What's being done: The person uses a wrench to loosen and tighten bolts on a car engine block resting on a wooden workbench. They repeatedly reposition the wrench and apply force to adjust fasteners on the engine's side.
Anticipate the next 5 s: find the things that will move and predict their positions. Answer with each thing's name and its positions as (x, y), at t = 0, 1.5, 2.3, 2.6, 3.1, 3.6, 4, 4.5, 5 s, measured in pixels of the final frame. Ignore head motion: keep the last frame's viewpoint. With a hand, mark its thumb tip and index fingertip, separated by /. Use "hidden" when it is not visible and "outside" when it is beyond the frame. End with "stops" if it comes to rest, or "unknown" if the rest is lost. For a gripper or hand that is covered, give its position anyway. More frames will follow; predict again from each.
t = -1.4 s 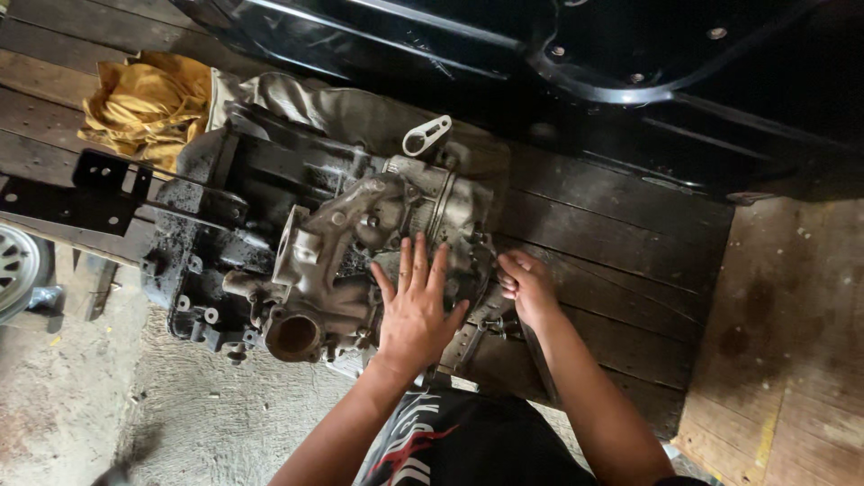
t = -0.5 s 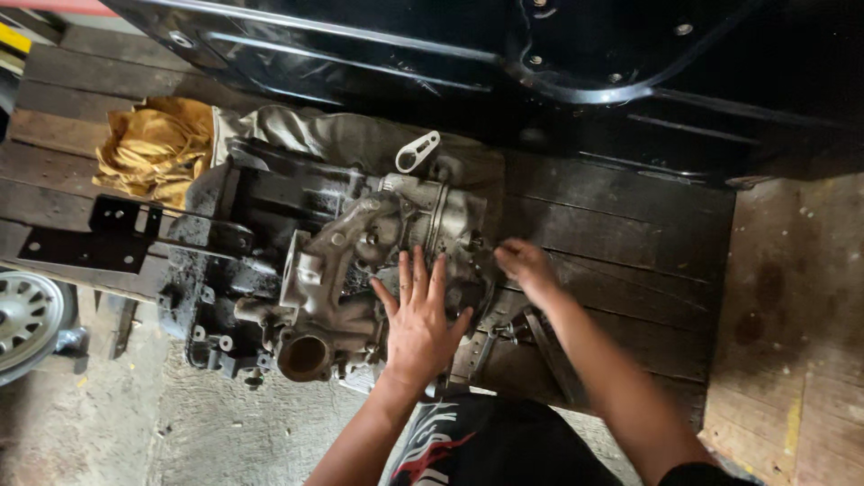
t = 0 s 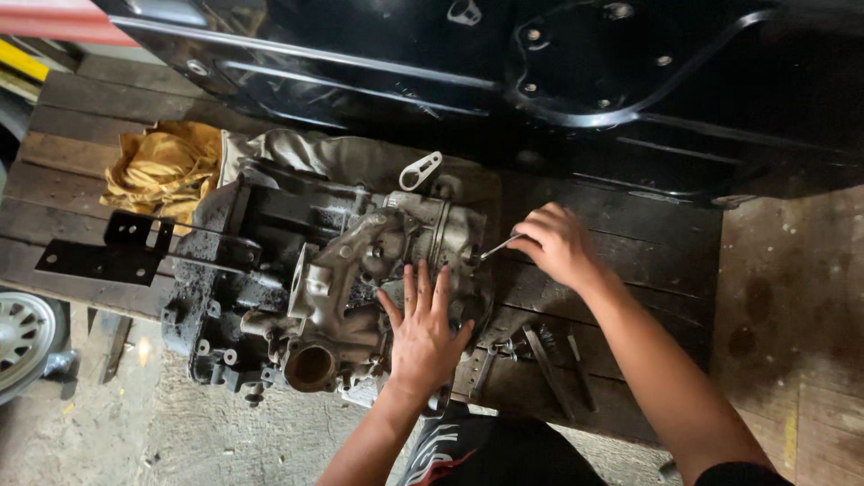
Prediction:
small silver wrench: (502, 246) (496, 270) (495, 264) (498, 260) (495, 258) (489, 237) (505, 242) (491, 250) (485, 251)
left hand: (471, 325)/(439, 267) (472, 323)/(438, 263) (472, 324)/(443, 264) (471, 323)/(443, 264) (466, 319)/(439, 263) (465, 321)/(433, 265) (463, 314)/(426, 267) (467, 306)/(419, 271) (465, 304)/(423, 272)
right hand: (509, 243)/(518, 231) (505, 277)/(505, 286) (501, 267)/(504, 275) (505, 265)/(509, 273) (499, 261)/(507, 270) (496, 236)/(497, 227) (517, 239)/(520, 231) (499, 254)/(498, 256) (492, 253)/(491, 253)

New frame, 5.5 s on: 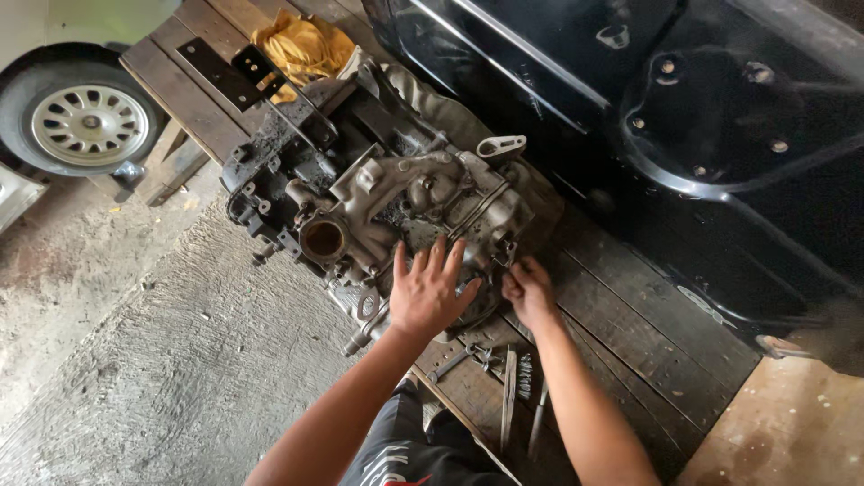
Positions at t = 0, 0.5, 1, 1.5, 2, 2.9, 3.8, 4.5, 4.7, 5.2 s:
small silver wrench: (512, 259) (529, 229) (526, 257) (510, 261) (506, 259) (527, 233) (512, 256) (511, 252) (519, 244) (541, 239)
right hand: (516, 266)/(520, 268) (541, 227)/(544, 221) (533, 266)/(532, 270) (511, 270)/(508, 274) (509, 269)/(505, 272) (536, 234)/(544, 228) (516, 269)/(514, 269) (514, 260)/(515, 265) (523, 250)/(526, 253) (552, 246)/(556, 239)

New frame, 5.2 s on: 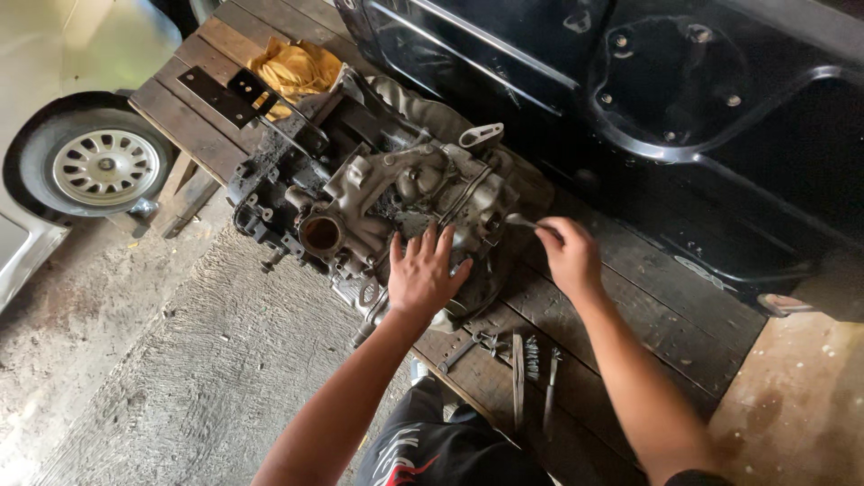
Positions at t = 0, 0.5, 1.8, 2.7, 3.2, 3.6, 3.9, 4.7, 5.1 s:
small silver wrench: (529, 224) (509, 245) (523, 230) (515, 246) stops
right hand: (540, 230)/(543, 223) (514, 256)/(515, 255) (532, 235)/(539, 232) (523, 258)/(521, 253) stops

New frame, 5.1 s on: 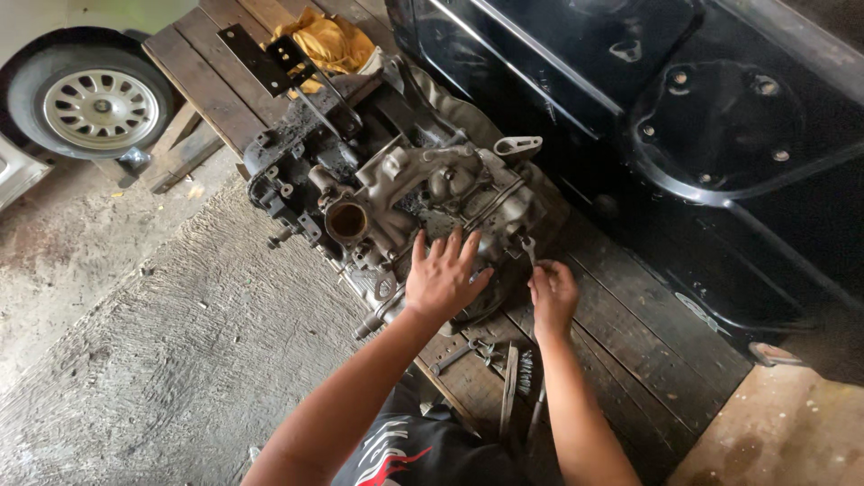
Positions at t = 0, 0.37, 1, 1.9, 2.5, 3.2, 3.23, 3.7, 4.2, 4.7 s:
small silver wrench: (532, 258) (528, 252) (540, 238) (530, 252) (537, 242) (533, 256) (532, 256) (530, 252) (545, 236) (573, 257)
right hand: (536, 268)/(538, 264) (531, 261)/(534, 253) (560, 237)/(557, 233) (533, 262)/(536, 257) (545, 246)/(546, 239) (536, 268)/(536, 262) (536, 268)/(535, 261) (533, 263)/(533, 256) (560, 243)/(561, 233) (572, 282)/(576, 266)

